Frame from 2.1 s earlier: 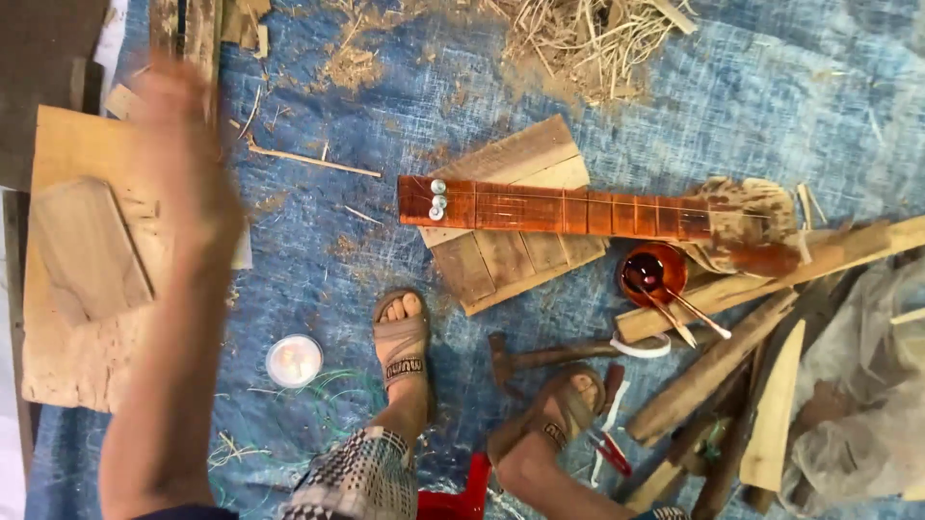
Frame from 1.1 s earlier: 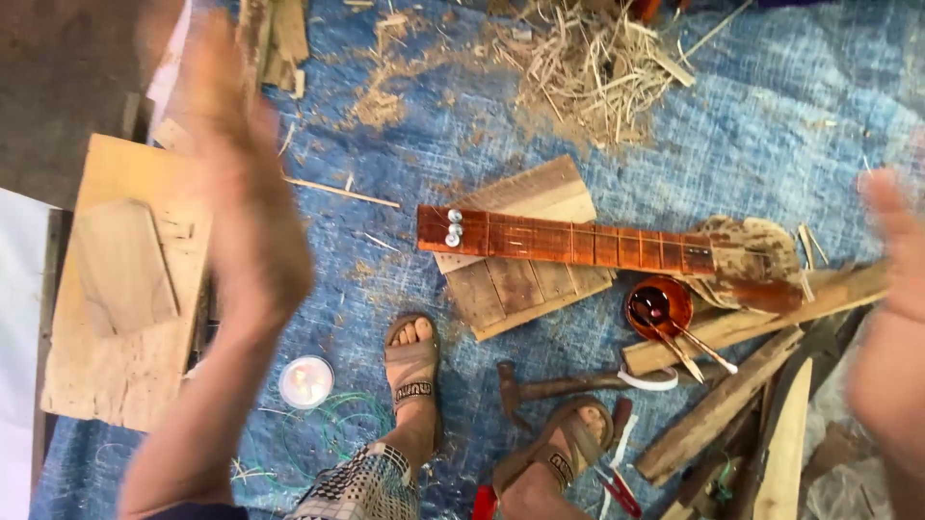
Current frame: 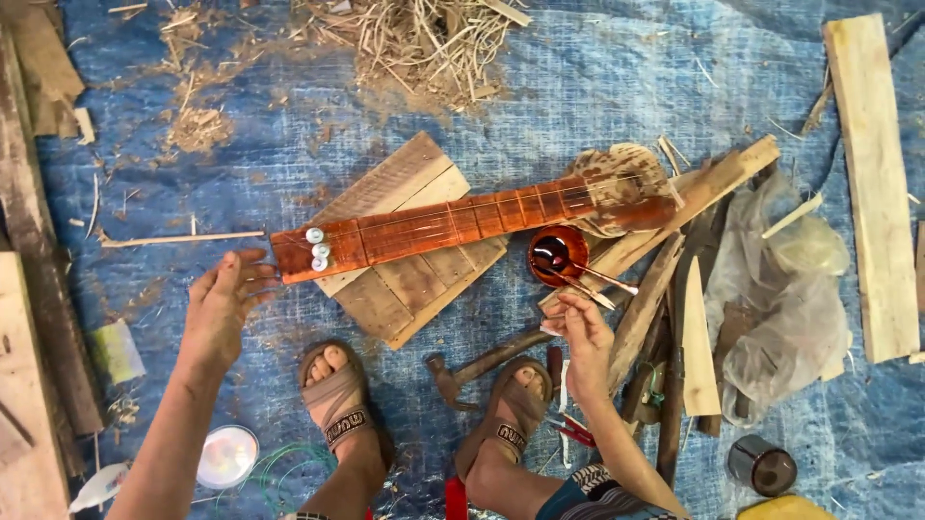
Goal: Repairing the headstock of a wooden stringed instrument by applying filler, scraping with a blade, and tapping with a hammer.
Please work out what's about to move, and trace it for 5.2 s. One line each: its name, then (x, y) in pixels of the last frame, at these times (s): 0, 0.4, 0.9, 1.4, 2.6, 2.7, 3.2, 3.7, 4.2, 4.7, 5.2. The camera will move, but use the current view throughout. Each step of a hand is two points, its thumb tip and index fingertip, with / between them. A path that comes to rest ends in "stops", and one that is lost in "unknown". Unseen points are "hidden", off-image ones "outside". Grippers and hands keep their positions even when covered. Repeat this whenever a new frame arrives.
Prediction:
small wooden guitar with red-stained neck: (491, 215) (493, 212) (493, 208) (502, 208) (457, 234) (443, 238) (425, 255) (428, 255) (432, 255) (429, 260) (396, 250)
left hand: (231, 250)/(255, 249) (248, 249)/(271, 250) (263, 242)/(279, 233) (273, 254)/(289, 238) (127, 328)/(127, 276) (106, 329)/(107, 282) (88, 335)/(84, 291) (58, 339)/(46, 289) (51, 342)/(33, 288) (56, 349)/(43, 293) (98, 351)/(82, 306)
right hand: (571, 306)/(560, 295) (583, 305)/(571, 295) (571, 305)/(559, 297) (578, 283)/(560, 275) (597, 241)/(544, 204) (571, 255)/(531, 230) (540, 282)/(476, 232) (546, 284)/(512, 271) (551, 286)/(519, 270) (548, 294)/(511, 281) (489, 254)/(481, 250)

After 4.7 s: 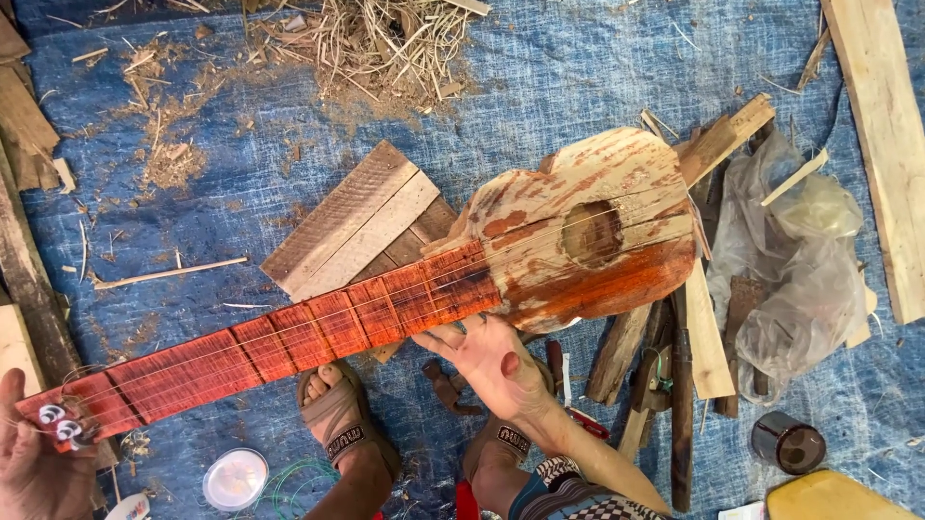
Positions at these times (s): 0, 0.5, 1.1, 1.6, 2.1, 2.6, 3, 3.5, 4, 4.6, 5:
small wooden guitar with red-stained neck: (397, 305) (370, 284) (365, 291) (371, 289) (377, 288) stops
left hand: (34, 425)/(17, 366) (81, 417)/(61, 370) (113, 407)/(88, 369) (117, 397)/(104, 357) (190, 307)/(174, 276) (410, 276)/(419, 260) (444, 274)/(441, 265) (440, 276)/(435, 273) (432, 276)/(434, 275) (418, 279)/(422, 272) (416, 274)/(417, 269)
right hand: (512, 361)/(478, 336) (466, 285)/(457, 281) (454, 286)/(446, 289) (476, 320)/(469, 316) (533, 235)/(529, 228) (529, 226)/(531, 226) (529, 227)/(531, 227) (594, 204)/(589, 196) (596, 214)/(595, 206) (543, 230)/(539, 225) (526, 232)/(529, 230)

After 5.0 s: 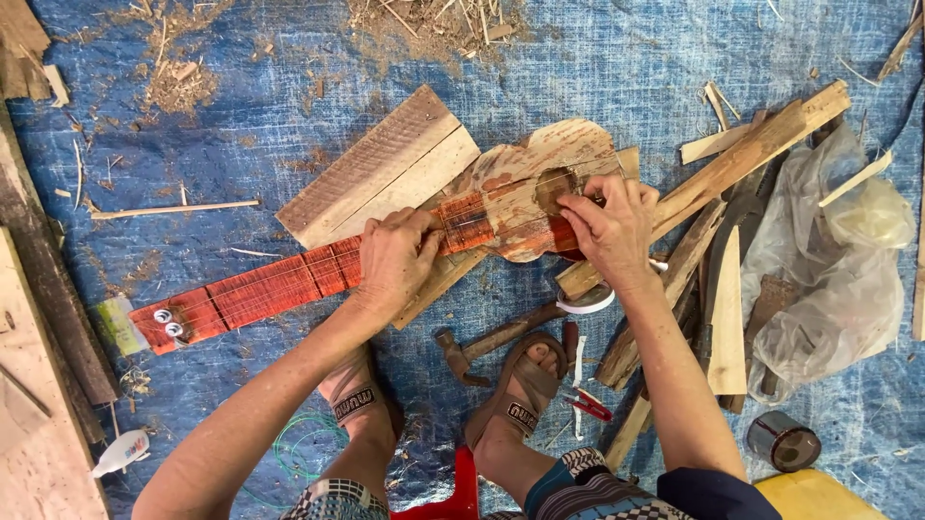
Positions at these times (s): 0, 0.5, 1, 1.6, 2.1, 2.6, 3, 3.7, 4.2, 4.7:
left hand: (436, 238)/(438, 233) (430, 235)/(431, 233) (422, 242)/(418, 236) (451, 259)/(445, 254) (399, 277)/(391, 267) (303, 291)/(295, 295) (234, 308)/(235, 313) (220, 316)/(212, 317) (223, 315)/(213, 318) (121, 324)/(109, 316)
right hand: (560, 205)/(563, 203) (560, 206)/(564, 212) (514, 224)/(517, 229) (495, 235)/(497, 234) (535, 241)/(530, 235) (545, 255)/(538, 248) (542, 258)/(537, 251) (607, 249)/(609, 235) (643, 247)/(643, 240) (666, 238)/(675, 220)

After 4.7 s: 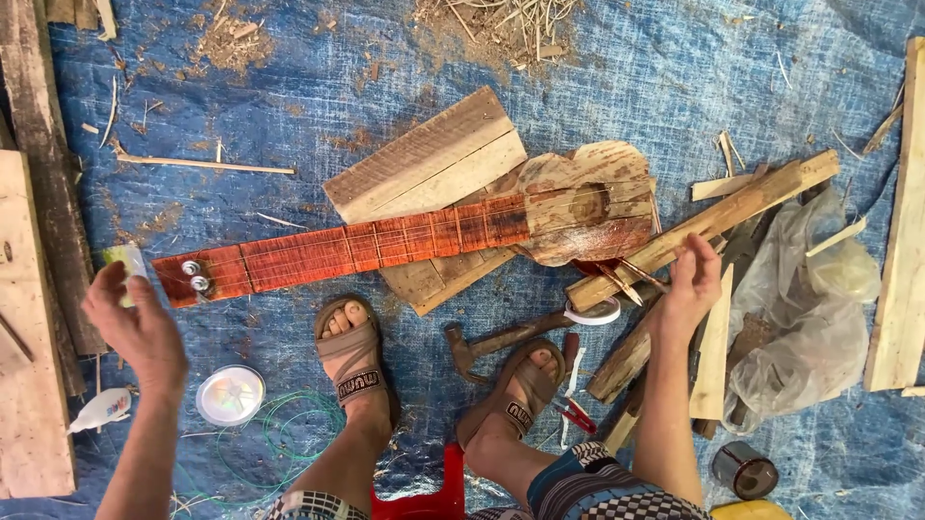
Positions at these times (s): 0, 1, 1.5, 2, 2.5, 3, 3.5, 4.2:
left hand: (141, 274)/(126, 265) (152, 279)/(157, 278) (151, 280)/(157, 279) (152, 281)/(156, 281) (153, 280)/(158, 279) (152, 279)/(160, 278) stops
right hand: (685, 252)/(693, 237) (653, 210)/(656, 195) (649, 215)/(655, 207) (647, 214)/(655, 206) (649, 216)/(658, 208) (651, 213)/(658, 207) (638, 235)/(652, 212) (638, 225)/(647, 214)

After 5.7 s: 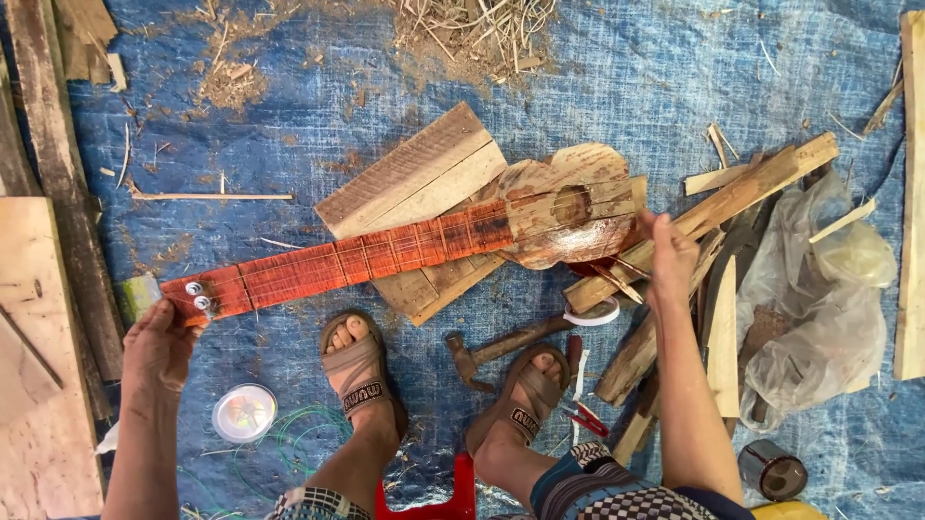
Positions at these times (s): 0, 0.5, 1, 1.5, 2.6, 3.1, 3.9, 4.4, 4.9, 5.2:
small wooden guitar with red-stained neck: (419, 244) (416, 244) (420, 243) (418, 242) (423, 241) (432, 246) (570, 288) (499, 224) (452, 209) (451, 215)
left hand: (163, 302)/(169, 300) (158, 298)/(174, 287) (162, 294)/(178, 287) (153, 289)/(177, 281) (136, 290)/(175, 284) (107, 278)/(138, 256) (225, 286)/(256, 254) (191, 253)/(213, 233) (169, 255)/(184, 238) (186, 259)/(201, 250)
right hand: (657, 215)/(641, 217) (656, 190)/(624, 168) (670, 194)/(644, 172) (632, 194)/(623, 219) (663, 191)/(646, 180) (707, 205)/(669, 201) (798, 294)/(778, 283) (747, 191)/(717, 202) (678, 151)/(661, 159) (693, 159)/(664, 162)

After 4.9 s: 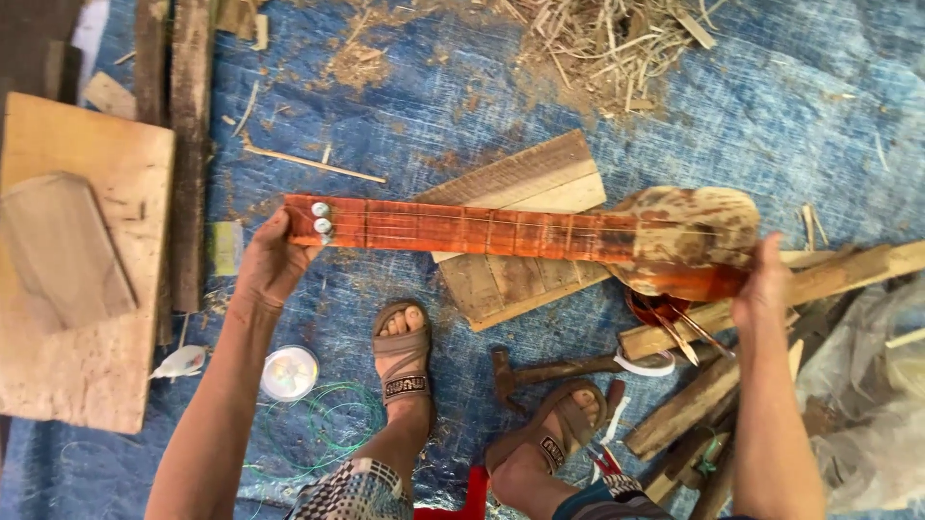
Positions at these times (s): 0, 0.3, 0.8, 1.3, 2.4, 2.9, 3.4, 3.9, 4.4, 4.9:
left hand: (287, 216)/(301, 204) (292, 223)/(305, 218) (273, 215)/(285, 206) (312, 229)/(334, 204) (318, 229)/(315, 223) (300, 223)/(297, 215) (329, 233)/(324, 224) (320, 235)/(313, 237) (332, 260)/(328, 267) (313, 251)/(309, 247)
right hand: (783, 227)/(754, 231) (791, 238)/(752, 235) (813, 264)/(770, 249) (890, 317)/(869, 300) (421, 397)/(403, 388) (414, 390)/(402, 384) (411, 391)/(398, 383) (409, 391)/(397, 382) (405, 391)/(394, 383) (393, 320)/(382, 314)

